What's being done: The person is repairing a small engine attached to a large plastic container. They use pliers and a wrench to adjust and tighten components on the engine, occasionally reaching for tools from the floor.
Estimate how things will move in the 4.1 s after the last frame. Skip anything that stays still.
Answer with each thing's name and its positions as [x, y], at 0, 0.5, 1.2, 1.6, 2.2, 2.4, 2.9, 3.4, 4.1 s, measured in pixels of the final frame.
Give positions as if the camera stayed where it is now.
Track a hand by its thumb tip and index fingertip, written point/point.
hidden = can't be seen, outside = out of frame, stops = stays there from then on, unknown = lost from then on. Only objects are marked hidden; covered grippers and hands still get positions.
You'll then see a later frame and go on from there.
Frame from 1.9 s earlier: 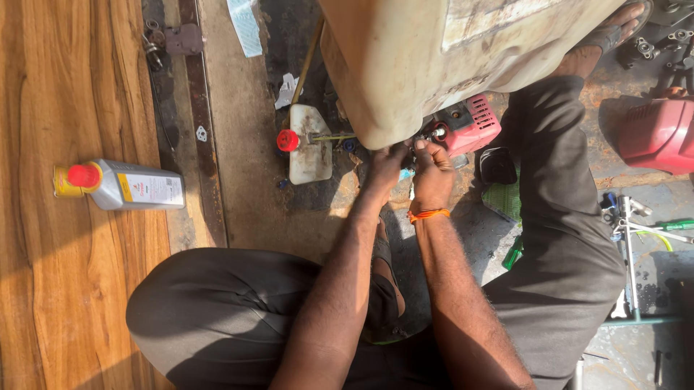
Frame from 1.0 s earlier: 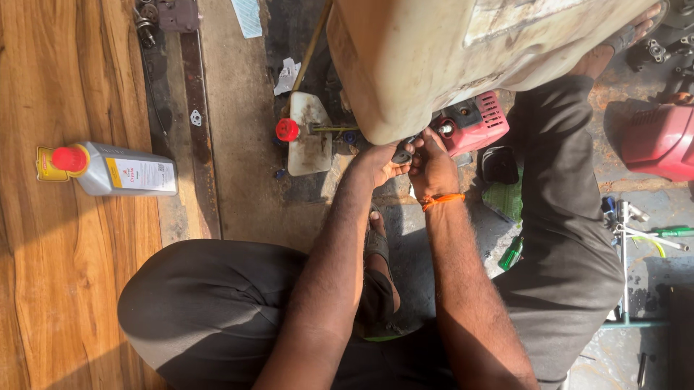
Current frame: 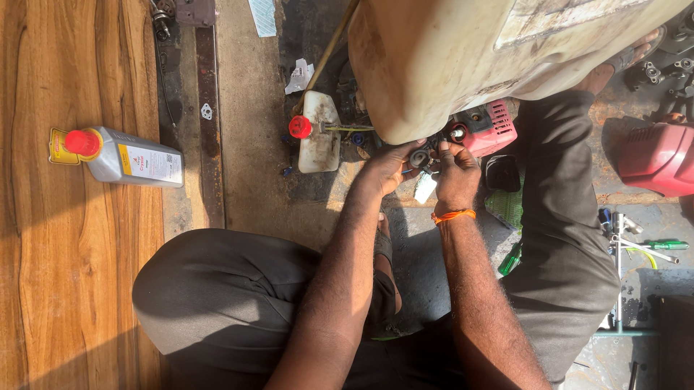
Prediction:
black throttle lever with round knob: [418, 158] [414, 156] [410, 153] [406, 154] [409, 155] [410, 155] [400, 159] stops
long black tape strip: [433, 164] [432, 158] [431, 150] [421, 173] [401, 217] [433, 161] hidden hidden hidden
left hand: [423, 140]/[423, 142] [426, 139]/[433, 135] [409, 129]/[418, 138] [406, 131]/[410, 149] [403, 143]/[414, 143] [410, 137]/[418, 139] [404, 144]/[411, 154] [414, 144]/[425, 144] [407, 143]/[422, 152]
right hand: [444, 144]/[438, 147] [415, 161]/[421, 150] [444, 158]/[435, 151] [430, 142]/[420, 142] [407, 156]/[413, 156] [444, 161]/[444, 156] [424, 148]/[418, 145] [422, 157]/[428, 159] [435, 155]/[426, 142]

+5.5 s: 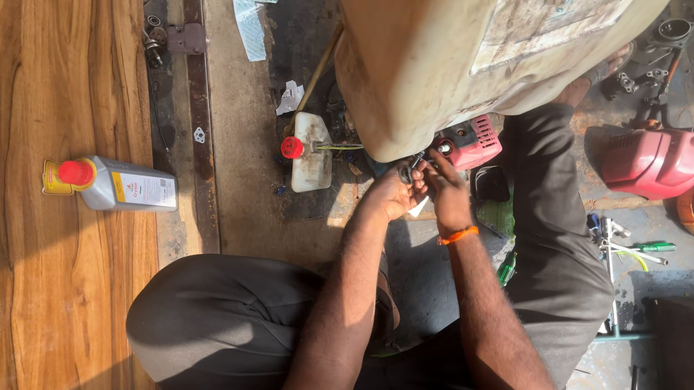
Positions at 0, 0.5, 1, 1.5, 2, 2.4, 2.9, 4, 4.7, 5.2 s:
long black tape strip: [420, 160] [428, 178] [428, 178] [429, 178] [430, 179] [351, 229] hidden [369, 202] hidden hidden
left hand: [413, 162]/[423, 164] [411, 159]/[414, 164] [396, 164]/[409, 151] [409, 160]/[411, 168] [415, 160]/[415, 161] [410, 153]/[415, 155] [409, 154]/[415, 163] [408, 154]/[422, 154] [402, 151]/[412, 162] [409, 157]/[422, 151]
right hand: [430, 173]/[427, 157] [435, 178]/[431, 180] [383, 183]/[391, 181] [420, 168]/[411, 159] [442, 178]/[439, 179] [357, 212]/[355, 203] [417, 169]/[409, 166] [434, 182]/[429, 179] [425, 156]/[420, 155] [405, 179]/[412, 176]

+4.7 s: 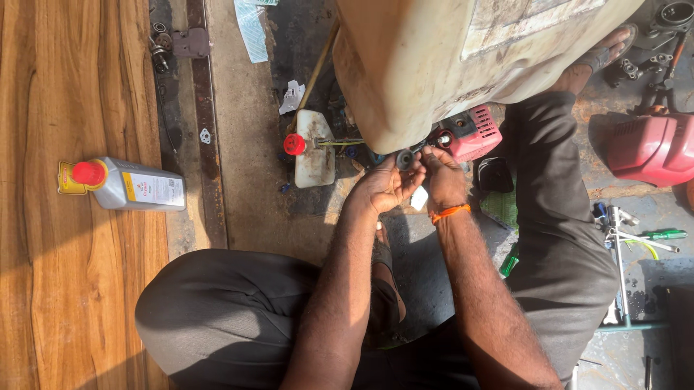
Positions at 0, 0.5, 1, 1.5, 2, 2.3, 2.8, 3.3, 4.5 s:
long black tape strip: hidden hidden [383, 191] [346, 191] [367, 178] [383, 167] [343, 209] [335, 217] [363, 233]
left hand: [405, 146]/[415, 157] [411, 152]/[425, 146] [410, 147]/[424, 146] [402, 150]/[412, 154] [416, 151]/[422, 141] [415, 169]/[414, 156] [409, 138]/[422, 143] [406, 140]/[418, 146] [411, 143]/[421, 138]
right hand: [428, 151]/[423, 150] [408, 173]/[415, 170] [462, 162]/[446, 160] [420, 154]/[416, 157] [428, 183]/[429, 178] [363, 223]/[366, 207] [436, 147]/[421, 140] [424, 146]/[417, 144] [421, 145]/[410, 144]

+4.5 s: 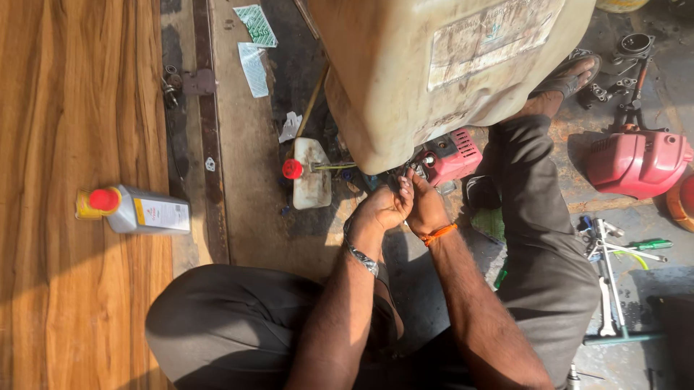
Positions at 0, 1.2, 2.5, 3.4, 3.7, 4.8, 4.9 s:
long black tape strip: [362, 258] [443, 189] [337, 223] [307, 211] [289, 203] [397, 229] [420, 235]
right hand: [414, 173]/[404, 172] [463, 197]/[455, 211] [410, 173]/[402, 173] [353, 257]/[354, 248] [308, 300]/[302, 278] [428, 193]/[423, 193] [433, 197]/[426, 200]

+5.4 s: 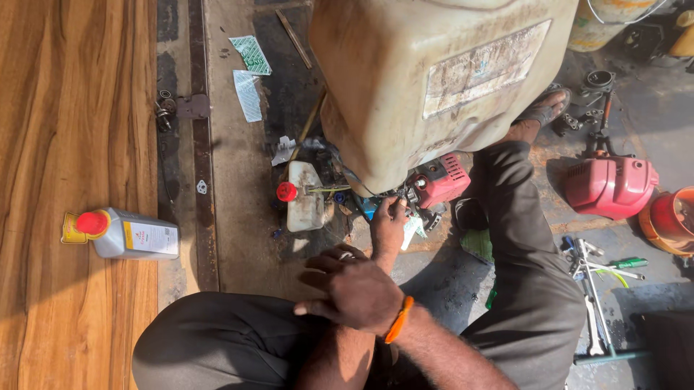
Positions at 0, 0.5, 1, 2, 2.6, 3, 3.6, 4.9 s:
black throttle lever with round knob: [393, 208] [400, 209] [388, 204] [387, 206] [393, 210] [381, 212] [372, 210] hidden
long black tape strip: [349, 222] [344, 208] [344, 212] [374, 287] [572, 351] outside [588, 359] [588, 359]
left hand: [405, 199]/[403, 199] [391, 190]/[401, 197] [395, 198]/[402, 201] [397, 200]/[394, 191] [396, 191]/[403, 188] [381, 196]/[382, 199] [372, 193]/[378, 194] [395, 202]/[395, 196]
right hand: [298, 304]/[295, 256] [438, 237]/[427, 238] [404, 206]/[399, 204] [384, 293]/[379, 293] [638, 235]/[630, 221] outside [509, 326]/[515, 308] [402, 184]/[393, 178]

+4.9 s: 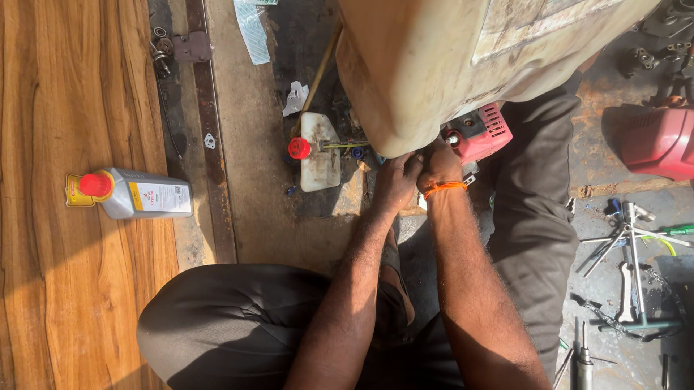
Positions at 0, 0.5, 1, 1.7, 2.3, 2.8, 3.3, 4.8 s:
small brownish rag wad: hidden hidden [429, 153] [428, 153] [534, 222] [465, 222] [508, 246] [571, 264]
left hand: [420, 156]/[419, 149] [416, 154]/[414, 146] [417, 156]/[416, 155] [420, 164]/[409, 158] [410, 153]/[415, 155] [466, 215]/[469, 227] [489, 239]/[493, 245] [494, 248]/[473, 226]
right hand: [428, 134]/[417, 127] [425, 133]/[413, 124] [429, 155]/[421, 152] [421, 144]/[414, 149] [533, 204]/[528, 206] [463, 243]/[467, 225] [503, 260]/[518, 240] [550, 270]/[556, 269]

